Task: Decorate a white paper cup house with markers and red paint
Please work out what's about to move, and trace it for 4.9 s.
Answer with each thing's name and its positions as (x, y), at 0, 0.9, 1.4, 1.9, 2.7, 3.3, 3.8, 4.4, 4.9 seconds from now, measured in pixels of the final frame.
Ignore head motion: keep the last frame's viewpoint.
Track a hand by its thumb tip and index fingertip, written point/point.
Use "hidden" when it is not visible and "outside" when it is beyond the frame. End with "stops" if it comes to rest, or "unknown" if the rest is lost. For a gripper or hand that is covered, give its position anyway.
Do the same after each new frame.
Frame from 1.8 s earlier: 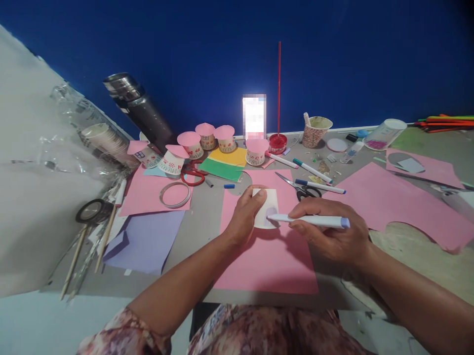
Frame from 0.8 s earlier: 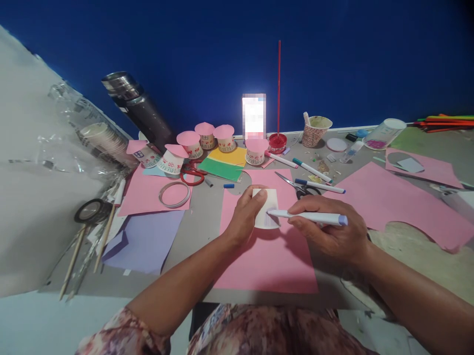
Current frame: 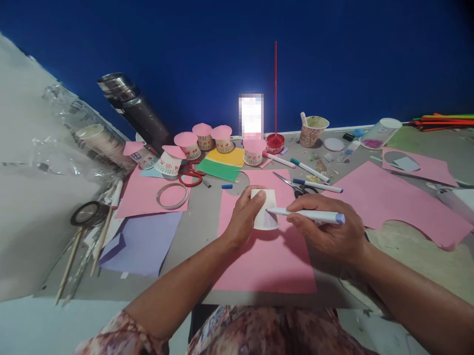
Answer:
white paper cup: (264, 209) (265, 209) (266, 209) (266, 207) (262, 205) (257, 189) (259, 191) (260, 196) (260, 196)
white marker with lavender end: (306, 214) (314, 210) (315, 210) (318, 207) (312, 212) (302, 184) (303, 185) (308, 181) (311, 184)
blue marker cap: (227, 186) (227, 186) (227, 186) (227, 186) (227, 186) hidden hidden (228, 187) (257, 183)
left hand: (265, 189)/(268, 194) (266, 189)/(268, 194) (266, 189)/(270, 194) (262, 187)/(268, 193) (257, 183)/(263, 194) (249, 176)/(249, 173) (245, 180)/(245, 168) (223, 190)/(228, 191) (254, 187)/(258, 183)
right hand: (290, 211)/(286, 216) (297, 205)/(292, 215) (298, 204)/(294, 215) (305, 201)/(301, 214) (298, 210)/(295, 220) (294, 186)/(286, 181) (295, 185)/(287, 179) (296, 181)/(292, 177) (311, 178)/(301, 184)

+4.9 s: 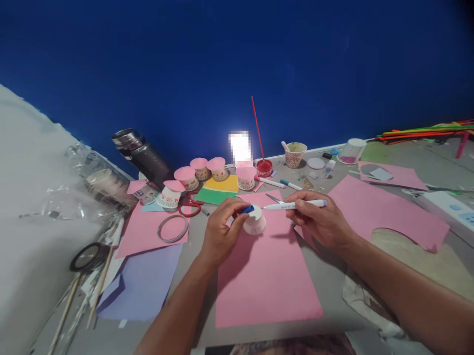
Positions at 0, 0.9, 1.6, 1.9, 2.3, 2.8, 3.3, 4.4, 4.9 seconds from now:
white marker with lavender end: (295, 205) (300, 197) (302, 200) (300, 201) (300, 203) (301, 202) (294, 213) (277, 221) (277, 221)
blue marker cap: (249, 209) (238, 216) (225, 210) (225, 210) (228, 211) (227, 205) (253, 216) (262, 207) (262, 207)
white marker with blue end: hidden hidden hidden hidden hidden hidden hidden (295, 206) (299, 194)
left hand: (248, 212)/(251, 208) (234, 216)/(241, 211) (255, 218)/(255, 210) (254, 218)/(256, 210) (240, 213)/(241, 196) (227, 209)/(232, 207) (254, 216)/(260, 217) (263, 225)/(253, 202) (240, 207)/(240, 199)
right hand: (292, 200)/(287, 205) (296, 191)/(293, 196) (294, 197)/(293, 202) (292, 202)/(290, 202) (291, 202)/(290, 204) (293, 199)/(291, 202) (287, 211)/(286, 213) (293, 206)/(289, 208) (303, 199)/(303, 201)

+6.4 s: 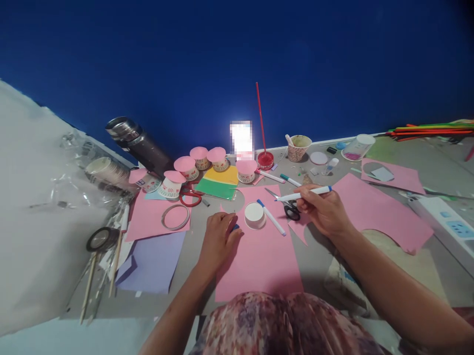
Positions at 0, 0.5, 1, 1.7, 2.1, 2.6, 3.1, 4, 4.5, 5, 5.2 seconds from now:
white paper cup: (255, 215) (254, 211) (255, 226) stops
white marker with blue end: (304, 193) (304, 192) (300, 208) (292, 223) (291, 223) (290, 224) (289, 227) (290, 225) stops
left hand: (240, 226)/(240, 219) (255, 210)/(249, 198) (251, 209)/(261, 208) (255, 212)/(259, 210) (256, 213)/(259, 211) (256, 214)/(259, 212) (256, 214)/(259, 212) (256, 213)/(261, 212) (254, 213)/(261, 211) stops
right hand: (301, 188)/(298, 192) (300, 187)/(297, 192) (292, 209)/(286, 208) (280, 224)/(277, 225) (280, 223)/(276, 225) (281, 223)/(276, 224) (280, 227)/(276, 228) (281, 224)/(277, 226) stops

